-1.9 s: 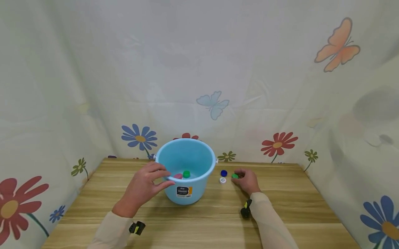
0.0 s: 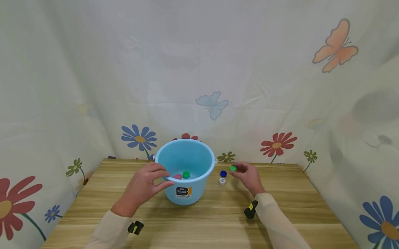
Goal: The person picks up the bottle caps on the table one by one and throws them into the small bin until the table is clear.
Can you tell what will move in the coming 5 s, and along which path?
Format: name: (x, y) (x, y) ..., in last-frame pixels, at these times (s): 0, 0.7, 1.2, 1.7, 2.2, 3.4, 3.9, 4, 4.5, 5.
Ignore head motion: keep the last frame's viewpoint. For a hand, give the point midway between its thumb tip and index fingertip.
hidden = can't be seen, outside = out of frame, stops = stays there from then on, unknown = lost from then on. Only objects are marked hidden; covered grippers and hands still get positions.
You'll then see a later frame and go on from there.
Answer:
green bottle cap: (233, 168) (230, 161) (228, 158) (223, 156) (215, 155) (206, 153) (203, 153) (202, 153) (202, 153) hidden
right hand: (226, 167) (223, 160) (221, 157) (217, 155) (209, 155) (200, 153) (197, 153) stops

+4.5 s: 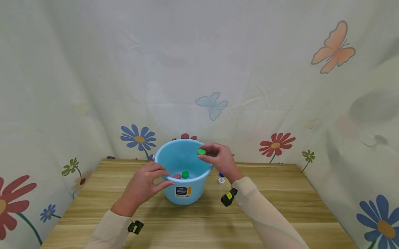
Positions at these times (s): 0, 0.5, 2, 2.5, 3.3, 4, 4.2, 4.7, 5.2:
right hand: (195, 152) (196, 149) (206, 151) (209, 152) (215, 157) (215, 162) (215, 164) (216, 168) (217, 171)

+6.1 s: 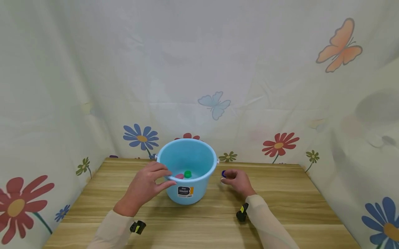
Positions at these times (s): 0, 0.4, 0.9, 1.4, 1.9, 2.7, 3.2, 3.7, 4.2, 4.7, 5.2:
white bottle cap: (223, 179) (223, 179) (224, 180) (224, 180) (224, 181) (224, 180) (225, 179) (228, 177) (228, 171) (229, 167) (228, 163)
right hand: (218, 176) (218, 177) (218, 178) (218, 179) (218, 179) (218, 179) (219, 177) (222, 175) (222, 170) (222, 165) (222, 161)

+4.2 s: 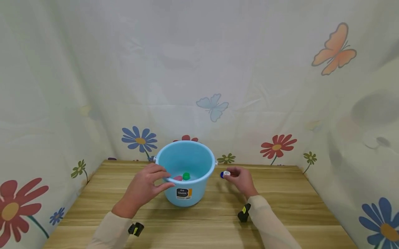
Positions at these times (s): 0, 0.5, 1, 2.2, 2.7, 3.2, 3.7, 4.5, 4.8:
white bottle cap: (227, 173) (227, 168) (227, 164) (223, 157) (217, 156) (213, 154) (209, 155) (205, 154) (204, 154)
right hand: (221, 172) (221, 167) (220, 163) (217, 156) (212, 155) (206, 154) (203, 153) (200, 153) (199, 153)

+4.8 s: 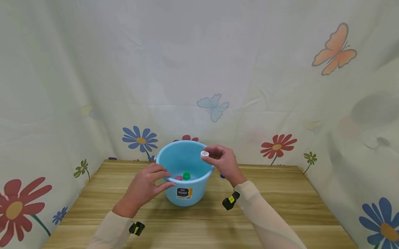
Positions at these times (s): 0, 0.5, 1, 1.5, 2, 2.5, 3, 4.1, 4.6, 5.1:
white bottle cap: (204, 154) (202, 168) (193, 177) stops
right hand: (199, 152) (198, 150) (200, 149) (202, 150) (205, 149) (211, 150) (215, 152) (218, 159) (219, 162) (220, 166)

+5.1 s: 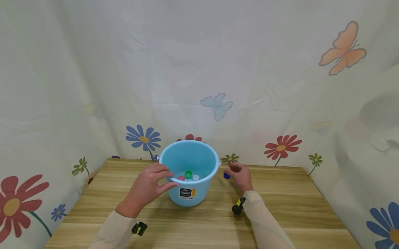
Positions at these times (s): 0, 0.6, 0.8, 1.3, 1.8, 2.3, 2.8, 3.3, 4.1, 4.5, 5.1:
blue bottle cap: (227, 176) (227, 176) (227, 176) (227, 174) (227, 175) (227, 175) (227, 174) (228, 175) (230, 172) (231, 169) (231, 163)

